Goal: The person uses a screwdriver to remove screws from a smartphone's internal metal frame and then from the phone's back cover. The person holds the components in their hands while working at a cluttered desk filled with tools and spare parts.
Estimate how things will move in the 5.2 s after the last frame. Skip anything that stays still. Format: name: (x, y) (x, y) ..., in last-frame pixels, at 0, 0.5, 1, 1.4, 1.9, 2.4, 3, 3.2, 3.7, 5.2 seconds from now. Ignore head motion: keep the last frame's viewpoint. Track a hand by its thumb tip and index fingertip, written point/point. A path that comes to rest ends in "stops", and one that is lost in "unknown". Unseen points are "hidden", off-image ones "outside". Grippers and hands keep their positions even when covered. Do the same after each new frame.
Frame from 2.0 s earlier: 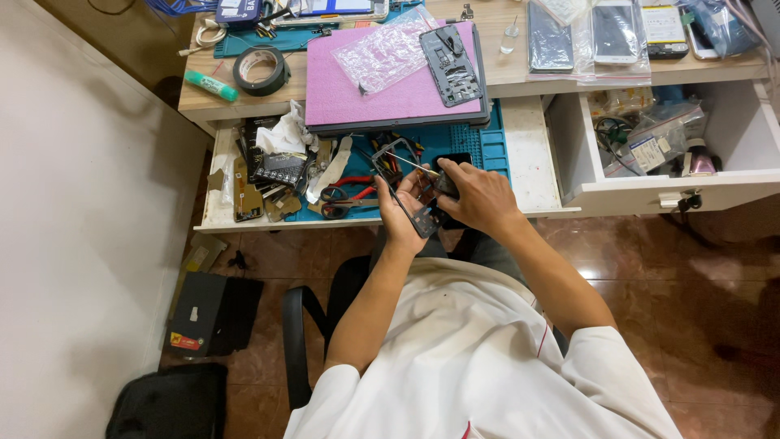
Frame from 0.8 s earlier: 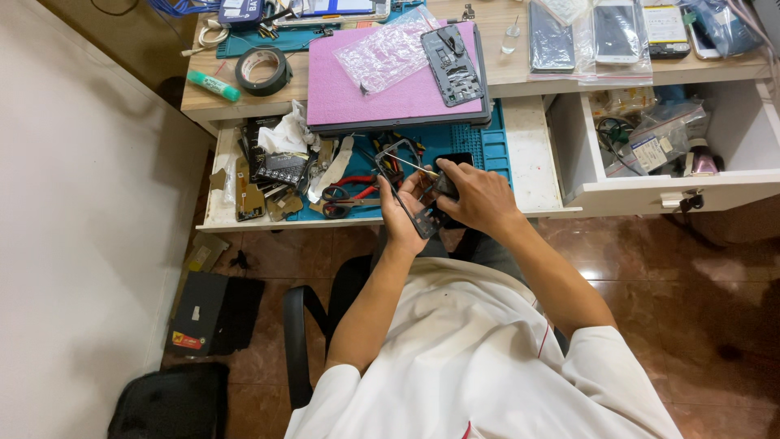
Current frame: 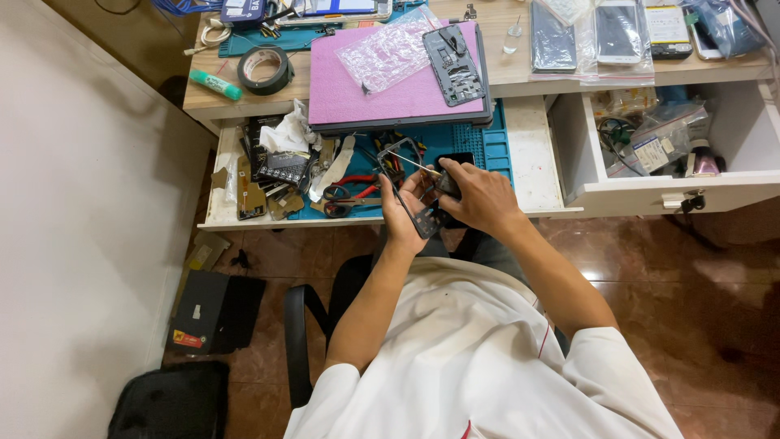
electric screwdriver with dark handle: (446, 183) (443, 185) (444, 183) (444, 184) (449, 181) (451, 180) (457, 180) (456, 179) (455, 179) (476, 186)
hollow black phone frame: (409, 188) (412, 187) (412, 187) (412, 188) (414, 191) (415, 192) (412, 193) (414, 193) (414, 192) (416, 173)
left hand: (380, 175)/(430, 166) (383, 173)/(432, 166) (383, 172)/(432, 166) (383, 172)/(434, 168) (383, 171)/(437, 172) (385, 170)/(438, 176) (381, 171)/(435, 177) (381, 171)/(437, 175) (380, 171)/(437, 174) (374, 163)/(411, 147)
right hand: (439, 194)/(442, 160) (435, 198)/(434, 161) (438, 197)/(437, 161) (439, 197)/(436, 162) (448, 195)/(441, 159) (450, 196)/(443, 159) (452, 192)/(452, 157) (451, 193)/(450, 157) (449, 192)/(451, 157) (455, 199)/(454, 167)

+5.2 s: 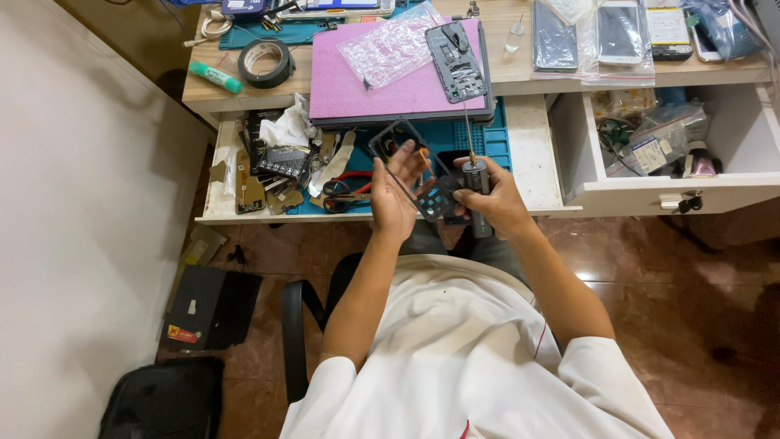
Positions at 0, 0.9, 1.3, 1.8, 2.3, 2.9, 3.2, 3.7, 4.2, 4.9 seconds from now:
electric screwdriver with dark handle: (477, 183) (527, 166) (521, 174) (513, 202) (537, 187) (457, 181) (433, 183) (427, 182) (417, 178) (417, 178)
hollow black phone frame: (417, 169) (390, 58) (384, 67) stops
small black elongated part: (456, 39) (456, 39) (456, 39) (456, 39) (456, 39) (456, 39) (456, 39) (456, 39) (456, 27) (416, 53)
left hand: (375, 158)/(412, 143) (380, 97)/(375, 101) (393, 122)/(377, 119) (446, 175)/(449, 177) (417, 176)/(414, 191) (456, 185)/(454, 156) (422, 172)/(427, 161) (416, 168)/(421, 158) (405, 164)/(413, 155) (405, 164)/(414, 157)
right hand: (455, 196)/(454, 164) (507, 170)/(514, 141) (507, 193)/(508, 154) (508, 220)/(501, 180) (527, 209)/(526, 165) (455, 201)/(466, 170) (460, 152)/(461, 129) (466, 40)/(472, 37) (466, 33)/(469, 35) (426, 71)/(429, 75)

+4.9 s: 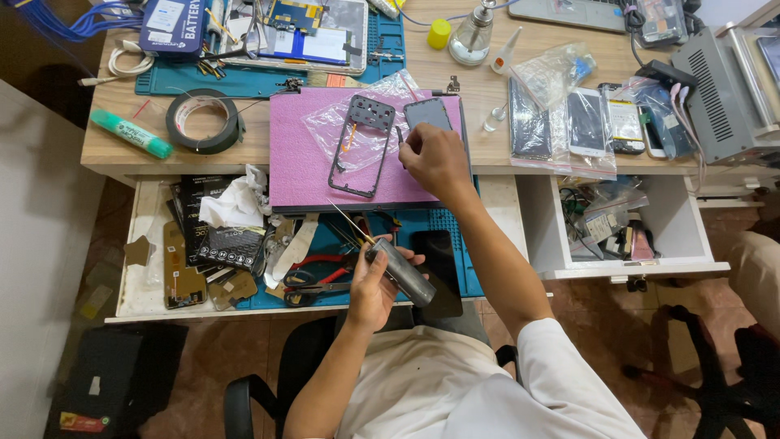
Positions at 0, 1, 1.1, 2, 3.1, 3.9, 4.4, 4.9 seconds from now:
electric screwdriver with dark handle: (394, 266) (396, 265) (395, 265) (394, 264) (383, 268) (403, 304) (402, 296) (428, 291)
gray phone back cover: (433, 137) (434, 140) (433, 140) (435, 125) (416, 182) (397, 248) (397, 253) (304, 228)
left hand: (382, 252)/(389, 238) (382, 252)/(389, 236) (383, 253)/(390, 237) (381, 252)/(388, 238) (388, 242)/(383, 227) (391, 284)/(389, 210) (404, 288)/(383, 217) (291, 231)/(283, 202)
right hand: (404, 146)/(406, 149) (427, 175)/(462, 130) (427, 174)/(462, 128) (448, 155)/(459, 122) (442, 205)/(451, 171) (487, 266)/(451, 233) (395, 306)/(405, 274) (466, 308)/(453, 291)

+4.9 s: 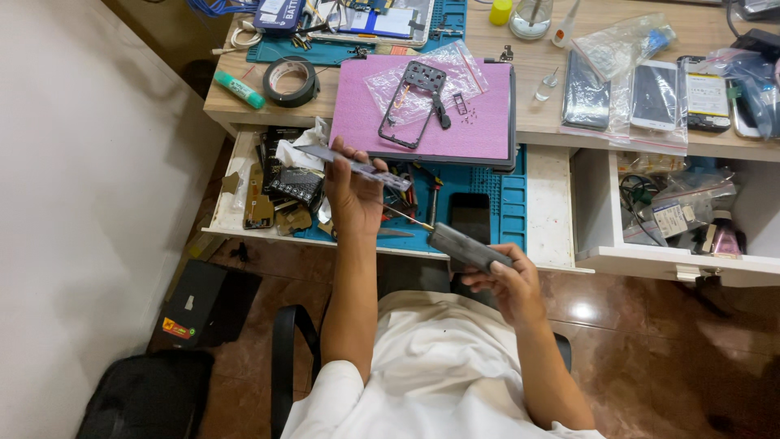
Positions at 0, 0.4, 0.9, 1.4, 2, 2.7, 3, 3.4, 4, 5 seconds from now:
electric screwdriver with dark handle: (461, 246) (507, 256) (535, 262) (495, 229) (497, 210) (520, 228) (520, 247) (514, 260) (515, 256) (522, 250)
gray phone back cover: (353, 167) (363, 159) (386, 179) (428, 211) (439, 197) (437, 199) (427, 193) (431, 197) (435, 209) (436, 209)
left hand: (340, 161)/(338, 140) (343, 151)/(334, 141) (385, 183)/(378, 195) (426, 224)/(420, 238) (453, 275)/(435, 218) (431, 222)/(438, 220) (433, 224)/(433, 213) (436, 228)/(431, 217) (443, 233)/(435, 231) (440, 235)/(434, 235)
right hand: (496, 265)/(486, 251) (549, 277)/(532, 262) (505, 298)/(505, 262) (463, 248)/(469, 227) (457, 223)/(470, 211) (510, 229)/(516, 219) (499, 252)/(518, 236) (521, 257)/(507, 242) (495, 268)/(521, 246) (508, 259)/(521, 240)

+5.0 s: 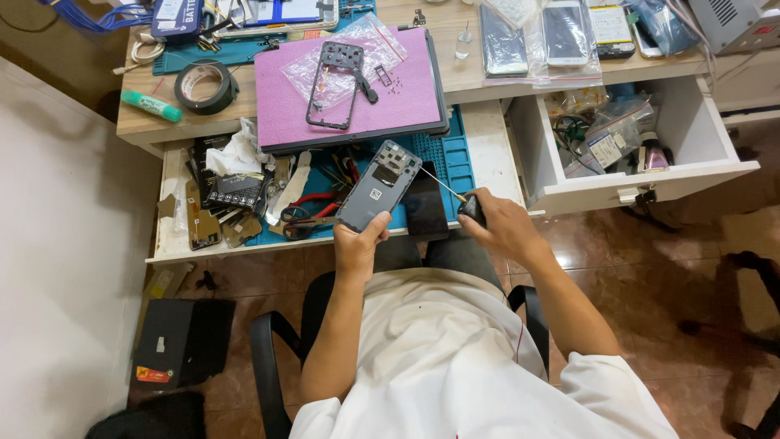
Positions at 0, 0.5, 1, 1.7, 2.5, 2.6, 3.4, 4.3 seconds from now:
electric screwdriver with dark handle: (472, 209) (472, 211) (472, 211) (472, 198) (445, 199) (446, 221) stops
gray phone back cover: (379, 187) (380, 191) (380, 191) (378, 192) (350, 201) stops
left hand: (389, 211)/(383, 213) (391, 214)/(385, 217) (392, 216)/(385, 218) (379, 215)/(380, 199) (368, 188)/(388, 181) stops
right hand: (460, 221)/(470, 200) (463, 221)/(475, 208) (464, 223)/(475, 208) (453, 212)/(463, 184) (431, 215)/(440, 183) (436, 236)/(442, 204) (437, 236)/(450, 217) (438, 240)/(447, 215)

